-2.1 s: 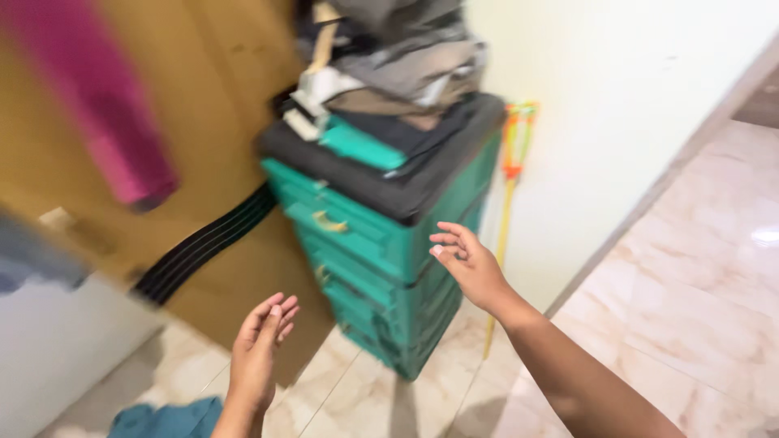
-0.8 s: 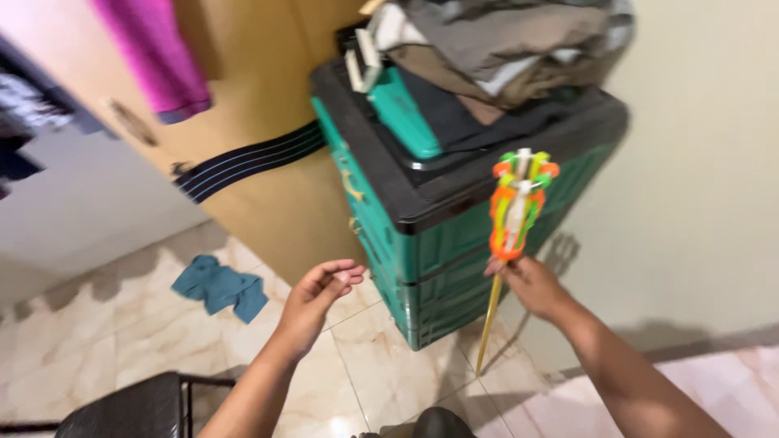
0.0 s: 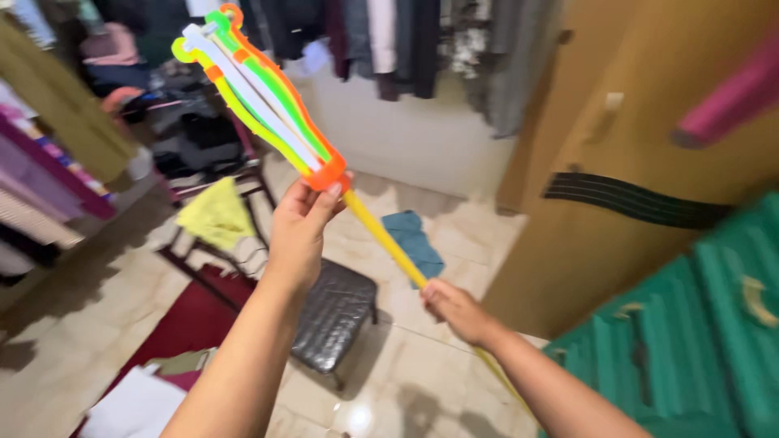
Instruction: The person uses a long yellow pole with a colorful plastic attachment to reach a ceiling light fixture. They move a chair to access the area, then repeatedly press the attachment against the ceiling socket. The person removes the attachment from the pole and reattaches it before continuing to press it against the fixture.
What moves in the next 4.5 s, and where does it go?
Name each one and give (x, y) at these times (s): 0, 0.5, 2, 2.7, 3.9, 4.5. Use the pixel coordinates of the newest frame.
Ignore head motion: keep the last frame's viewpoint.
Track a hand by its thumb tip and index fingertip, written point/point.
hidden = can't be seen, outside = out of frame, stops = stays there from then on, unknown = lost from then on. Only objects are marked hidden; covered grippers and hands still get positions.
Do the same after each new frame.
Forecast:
yellow pole with colorful bulb gripper: (377, 231) (360, 177) outside outside hidden hidden
left hand: (334, 191)/(336, 174) (183, 186)/(195, 170) outside outside unknown
right hand: (428, 292)/(425, 302) (386, 202)/(376, 205) outside outside unknown

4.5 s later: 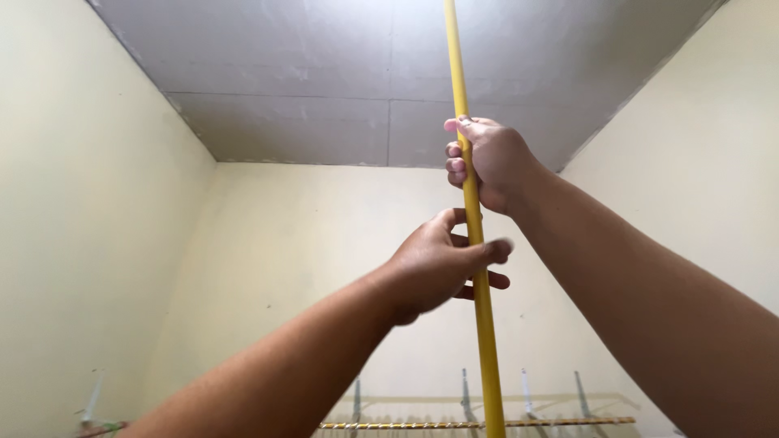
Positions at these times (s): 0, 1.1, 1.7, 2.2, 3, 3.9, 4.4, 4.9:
yellow pole with colorful bulb gripper: (471, 195) (512, 94) (470, 94) (451, 83) (448, 138) (428, 139) (425, 135) (421, 136)
left hand: (500, 241)/(481, 224) (584, 191)/(583, 163) (508, 219)/(531, 194) (478, 183)/(497, 160) (438, 124)/(461, 123) (435, 165)/(453, 185) (425, 165)/(440, 188) (433, 179)/(448, 181)
right hand: (465, 118)/(449, 126) (517, 75)/(509, 99) (472, 109)/(479, 120) (452, 89)/(459, 101) (435, 80)/(431, 107) (425, 119)/(426, 136) (423, 118)/(420, 139) (415, 121)/(420, 140)

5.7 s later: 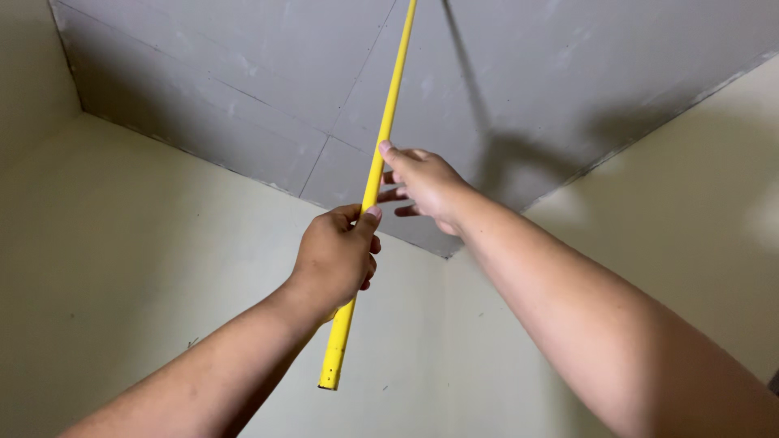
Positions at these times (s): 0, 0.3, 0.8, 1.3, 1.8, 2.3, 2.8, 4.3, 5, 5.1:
yellow pole with colorful bulb gripper: (380, 158) (379, 160) (381, 155) (379, 153) (389, 134) (383, 116) (379, 106) (391, 128) (383, 120) (382, 120)
left hand: (376, 209)/(382, 222) (368, 206)/(380, 214) (367, 211)/(382, 217) (380, 199)/(367, 205) (378, 191)/(379, 207) (380, 183)/(366, 193) (369, 164)/(379, 178) (388, 186)/(378, 190) (377, 169)/(372, 178) (372, 170)/(369, 178)
right hand: (384, 147)/(383, 165) (421, 133)/(437, 113) (507, 112)/(502, 94) (522, 104)/(509, 84) (533, 107)/(520, 84) (532, 100)/(522, 78) (544, 66)/(529, 39) (564, 90)/(549, 70) (562, 74)/(546, 51) (561, 66)/(546, 45)

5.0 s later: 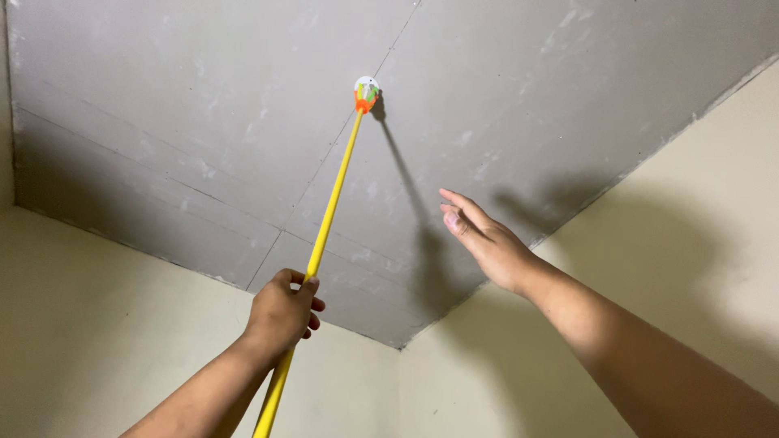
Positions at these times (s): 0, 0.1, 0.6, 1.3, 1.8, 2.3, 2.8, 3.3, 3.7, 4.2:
left hand: (315, 279)/(312, 286) (311, 280)/(309, 286) (315, 271)/(316, 280) (309, 269)/(304, 277) (317, 272)/(308, 279) (299, 273)/(304, 285) (305, 277)/(300, 281) (316, 278)/(304, 279) (321, 272)/(314, 278) (324, 279)/(320, 281)
right hand: (450, 214)/(444, 192) (449, 209)/(442, 188) (447, 201)/(441, 179) (447, 199)/(440, 178) (441, 202)/(436, 179) (448, 197)/(440, 177) (454, 201)/(446, 182) (463, 207)/(455, 190) (471, 198)/(459, 182) (475, 204)/(465, 187)

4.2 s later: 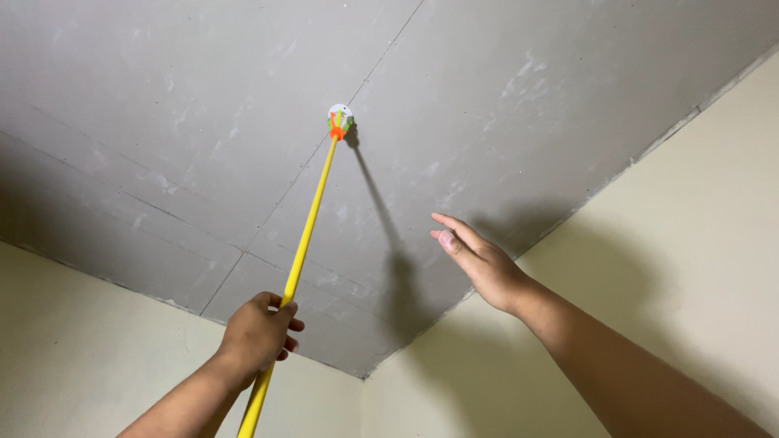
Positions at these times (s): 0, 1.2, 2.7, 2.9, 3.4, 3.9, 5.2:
yellow pole with colorful bulb gripper: (301, 255) (288, 252) (268, 287) (264, 285) (270, 282) (274, 280) (281, 275)
left hand: (292, 304)/(288, 306) (286, 296)/(280, 296) (267, 308)/(259, 305) (262, 305)/(253, 301) (270, 309)/(255, 299) (270, 299)/(265, 299) (280, 307)/(267, 310)
right hand: (446, 233)/(436, 217) (433, 229)/(422, 213) (422, 262)/(413, 242) (420, 256)/(412, 236) (424, 248)/(414, 228) (431, 243)/(422, 226) (434, 249)/(425, 230)

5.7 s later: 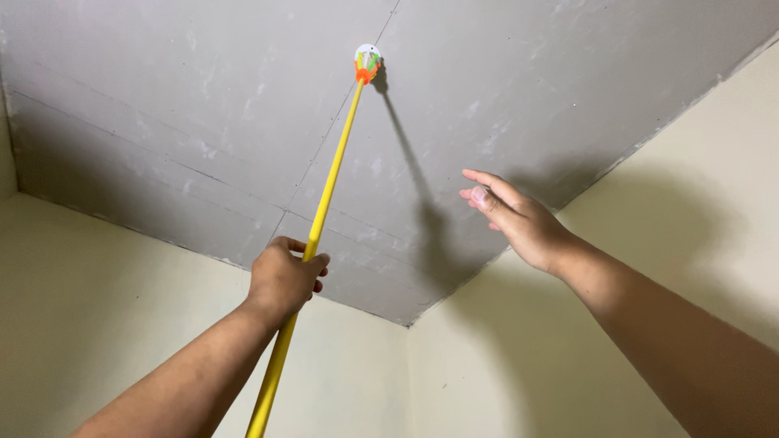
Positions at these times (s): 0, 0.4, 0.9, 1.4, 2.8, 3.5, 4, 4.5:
right hand: (480, 190)/(467, 173) (486, 182)/(472, 165) (483, 174)/(470, 157) (485, 169)/(471, 154) (487, 171)/(473, 156) (487, 174)/(473, 159) (483, 182)/(467, 167) (495, 179)/(478, 169)

